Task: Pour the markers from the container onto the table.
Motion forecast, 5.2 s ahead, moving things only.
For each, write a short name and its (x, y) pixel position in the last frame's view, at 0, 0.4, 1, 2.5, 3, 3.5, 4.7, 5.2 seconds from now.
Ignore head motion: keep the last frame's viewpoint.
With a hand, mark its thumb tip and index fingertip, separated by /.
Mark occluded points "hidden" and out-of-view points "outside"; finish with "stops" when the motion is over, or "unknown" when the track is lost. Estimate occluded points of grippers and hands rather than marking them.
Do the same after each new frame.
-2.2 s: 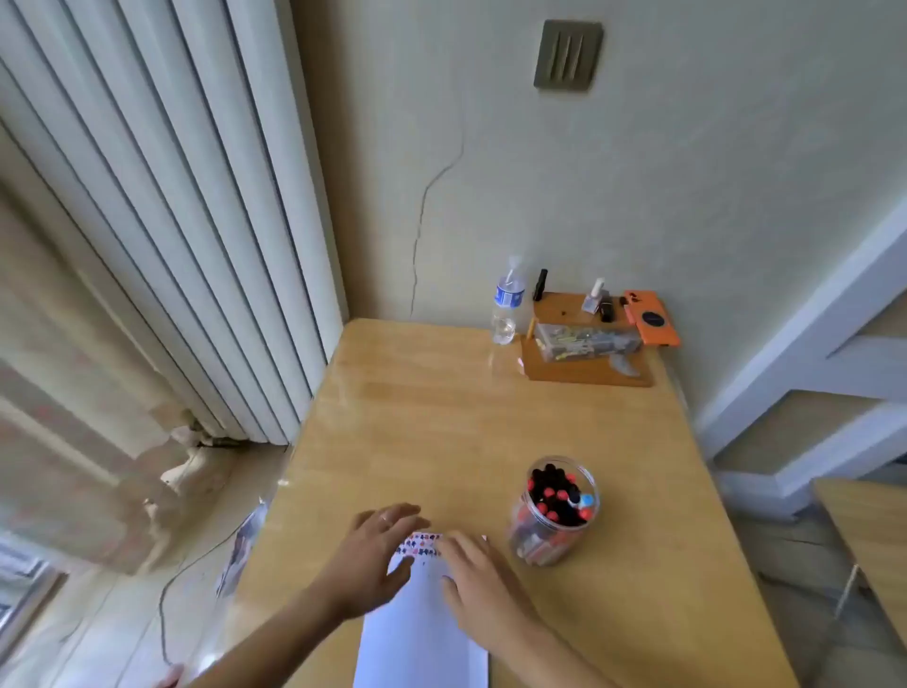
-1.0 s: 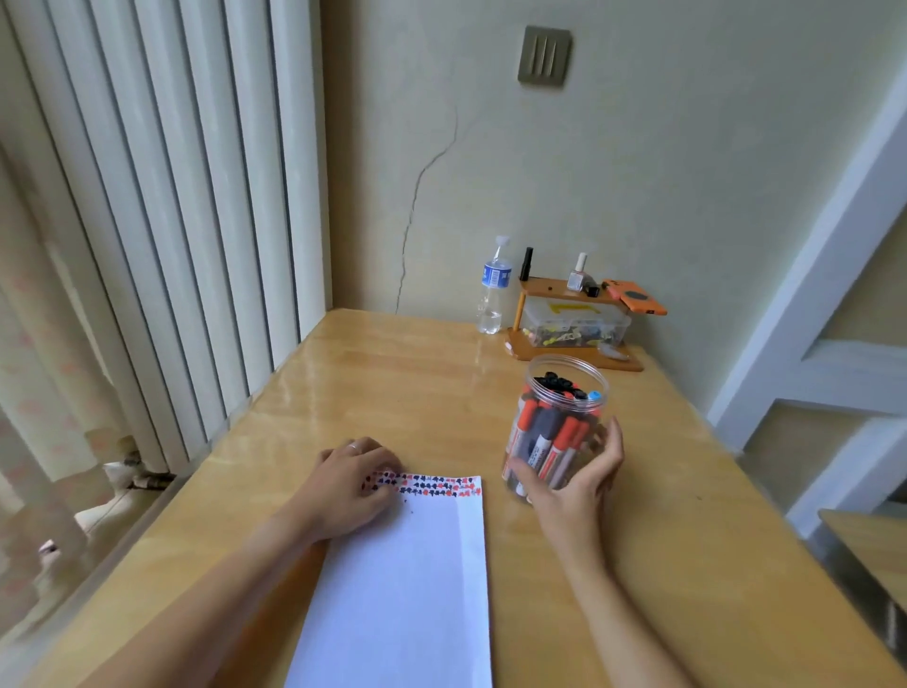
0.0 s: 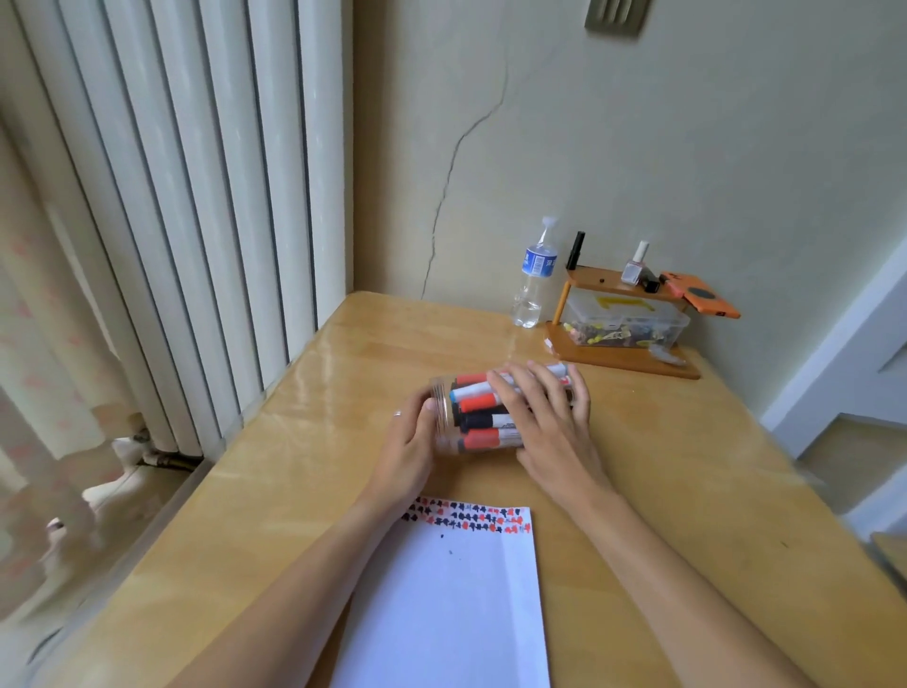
clear plastic jar: (503, 410) (498, 407) (516, 425) (582, 424) (642, 432) (610, 428) (531, 434) (535, 440)
bunch of red, black and blue markers: (496, 413) (471, 409) (485, 425) (484, 435) (489, 433) (486, 434) (464, 436) (468, 433)
left hand: (431, 398)/(451, 388) (405, 387)/(447, 390) (450, 396)/(450, 389) (426, 388)/(434, 397) (413, 387)/(427, 396) (428, 403)/(430, 395) (448, 453)/(460, 427) (475, 462)/(481, 418)
right hand: (543, 440)/(499, 376) (553, 429)/(499, 366) (556, 466)/(519, 390) (619, 475)/(581, 390) (675, 499)/(645, 404) (648, 485)/(613, 396) (582, 482)/(530, 390) (590, 484)/(534, 400)

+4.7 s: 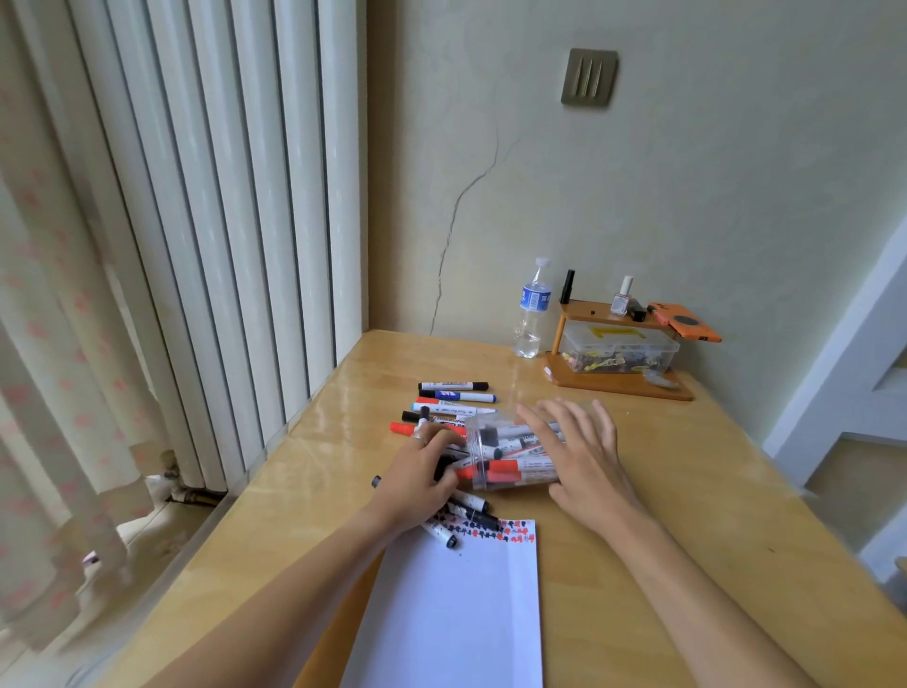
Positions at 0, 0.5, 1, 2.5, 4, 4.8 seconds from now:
clear plastic jar: (527, 450) (531, 456) (587, 438) (600, 373) (524, 425) (583, 408)
left hand: (453, 467)/(463, 445) (476, 475)/(482, 436) (470, 469)/(467, 451) (475, 464)/(472, 457) (463, 423)/(457, 397) (467, 444)/(475, 424)
right hand: (574, 492)/(522, 409) (581, 493)/(526, 417) (635, 483)/(583, 403) (625, 426)/(613, 344) (577, 461)/(527, 388) (634, 448)/(584, 374)

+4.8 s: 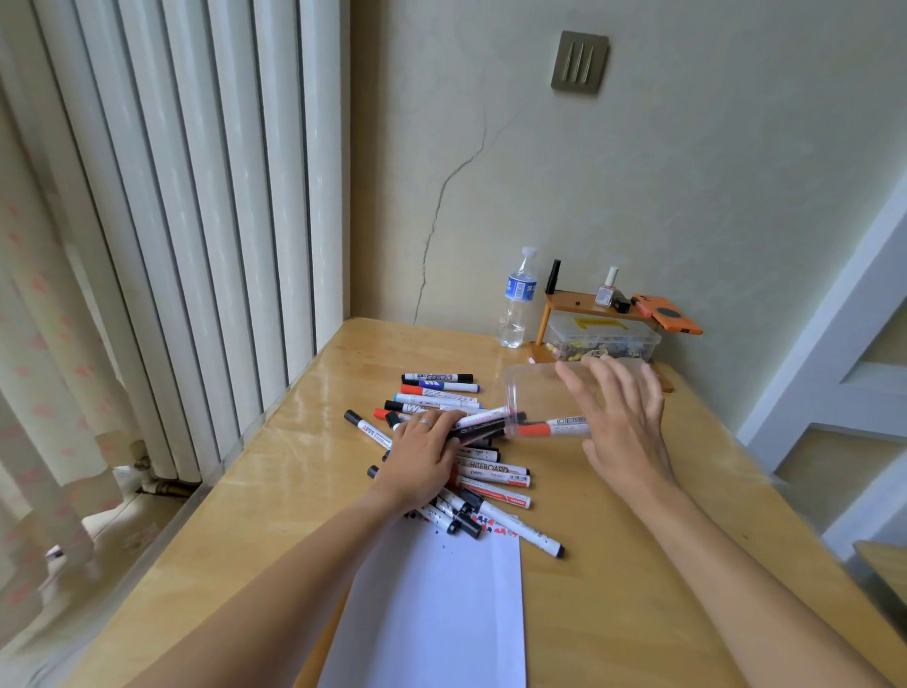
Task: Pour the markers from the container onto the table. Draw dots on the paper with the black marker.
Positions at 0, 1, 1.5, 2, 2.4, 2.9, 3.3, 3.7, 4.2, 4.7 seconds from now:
clear plastic jar: (570, 399) (517, 406) (505, 418) (563, 402) (628, 411) (596, 405) (586, 402) stops
left hand: (452, 435)/(460, 415) (455, 421)/(458, 400) (481, 453)/(476, 427) (451, 429)/(445, 425) (443, 430)/(442, 424) (447, 439)/(467, 430) (423, 434)/(439, 422) (388, 477)/(419, 469) (402, 525)/(431, 517) (433, 546)/(450, 529)
right hand: (618, 439)/(571, 364) (570, 433)/(523, 367) (559, 429)/(501, 383) (587, 449)/(570, 373) (580, 435)/(658, 420) (569, 434)/(639, 416) (540, 454)/(550, 466) (495, 511)/(496, 505) (487, 489)/(493, 500) (474, 514)/(479, 504)

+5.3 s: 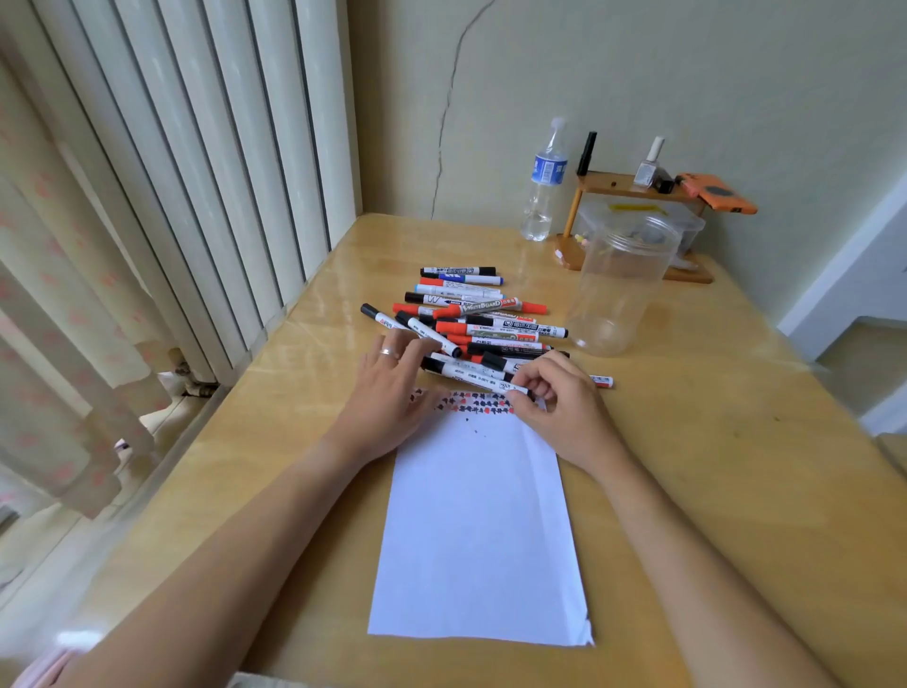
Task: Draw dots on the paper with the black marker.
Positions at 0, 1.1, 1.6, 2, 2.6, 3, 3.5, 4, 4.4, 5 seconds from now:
white paper with red and black dots: (478, 504) (478, 504) (478, 504) (478, 504) (499, 499) (507, 510) stops
black marker with white barrel: (485, 380) (465, 403) (499, 388) (522, 382) (499, 441) (531, 375) (514, 390) (495, 407) stops
black marker cap: (431, 365) hidden (430, 377) (429, 391) (412, 380) (415, 377) stops
left hand: (439, 385)/(435, 354) (456, 393)/(445, 406) (436, 384)/(437, 375) (435, 398)/(450, 387) (422, 387)/(434, 374) (435, 406)/(445, 358) (443, 460)/(444, 388) stops
right hand: (516, 395)/(521, 391) (459, 400)/(476, 407) (500, 385)/(504, 390) (536, 365)/(512, 342) (476, 482)/(463, 407) (497, 352)/(477, 368) (461, 394)/(476, 395) (450, 412)/(473, 417) stops

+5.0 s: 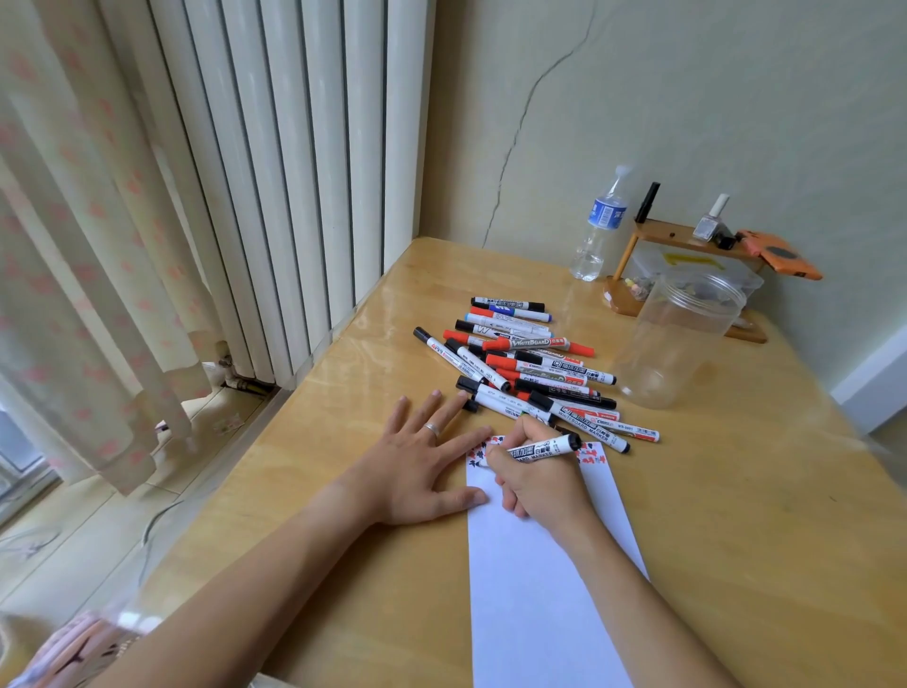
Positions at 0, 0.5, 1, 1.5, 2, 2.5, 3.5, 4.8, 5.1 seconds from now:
black marker with white barrel: (536, 451) (537, 452) (551, 447) (553, 435) (541, 430) (518, 437) (524, 451) (704, 466) (713, 486)
black marker cap: (471, 407) (471, 407) (471, 407) (460, 409) (474, 427) (468, 413) (482, 439) (692, 430) (706, 449)
left hand: (482, 490)/(491, 422) (482, 490)/(489, 422) (463, 436)/(474, 400) (450, 413)/(467, 405) (471, 432)/(484, 422) (476, 418)/(481, 412) (484, 439)/(471, 442) (494, 500)/(500, 444) (485, 491)/(506, 433)
right hand: (491, 450)/(511, 456) (495, 449)/(513, 457) (503, 442)/(519, 452) (513, 426)/(517, 425) (496, 433)/(511, 433) (524, 429)/(523, 434) (503, 450)/(498, 438) (688, 464)/(691, 472) (700, 480)/(709, 477)

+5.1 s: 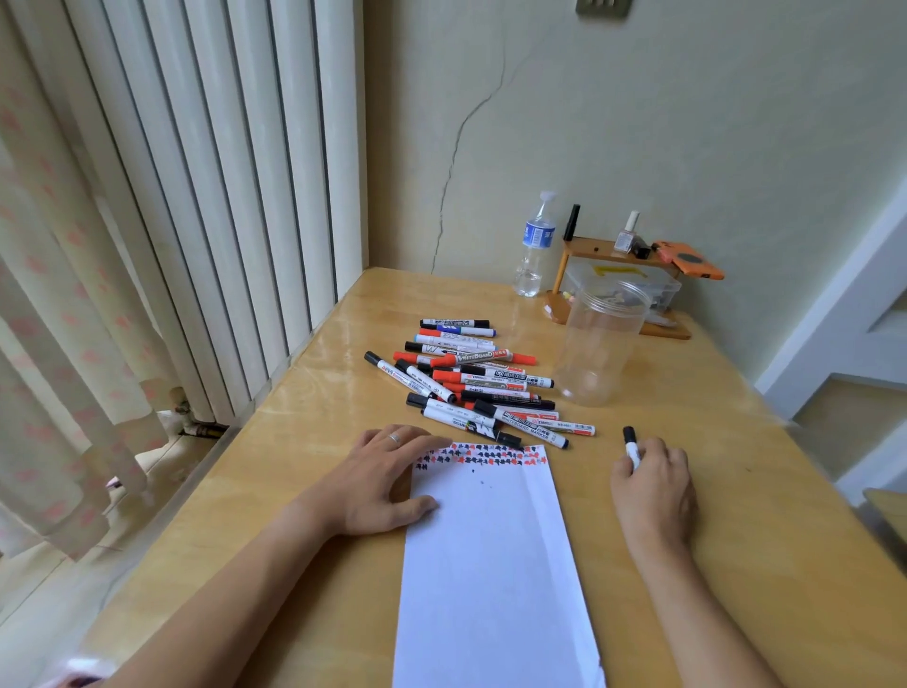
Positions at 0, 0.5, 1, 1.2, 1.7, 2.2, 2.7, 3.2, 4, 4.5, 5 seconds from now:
black marker with white barrel: (636, 465) (655, 475) stops
black marker with black and green label: (478, 428) (478, 428) (465, 424) (466, 423) (466, 418) (447, 451) (444, 467) (462, 458) (488, 430) (499, 414) (494, 446)
black marker cap: (509, 440) (509, 440) (473, 439) (458, 439) (419, 438) (427, 447) (416, 441) (406, 436) hidden hidden hidden
left hand: (435, 495)/(451, 439) (419, 435)/(435, 431) (411, 428)/(426, 428) (413, 430)/(427, 434) (424, 439)/(423, 441) (428, 447)/(422, 456) (429, 451)/(420, 465) (404, 440)/(416, 425) (444, 491)/(456, 454) (447, 487)/(447, 434) (440, 493)/(440, 432)
right hand: (633, 465)/(641, 462) (569, 433)/(561, 424) (486, 433)/(489, 429) (488, 433)/(490, 429) (456, 426)/(468, 406) (445, 454)/(443, 446) (427, 461)/(455, 469) (438, 482)/(460, 460) (494, 404)/(472, 386) (468, 414)/(461, 417) (452, 446)/(468, 455)

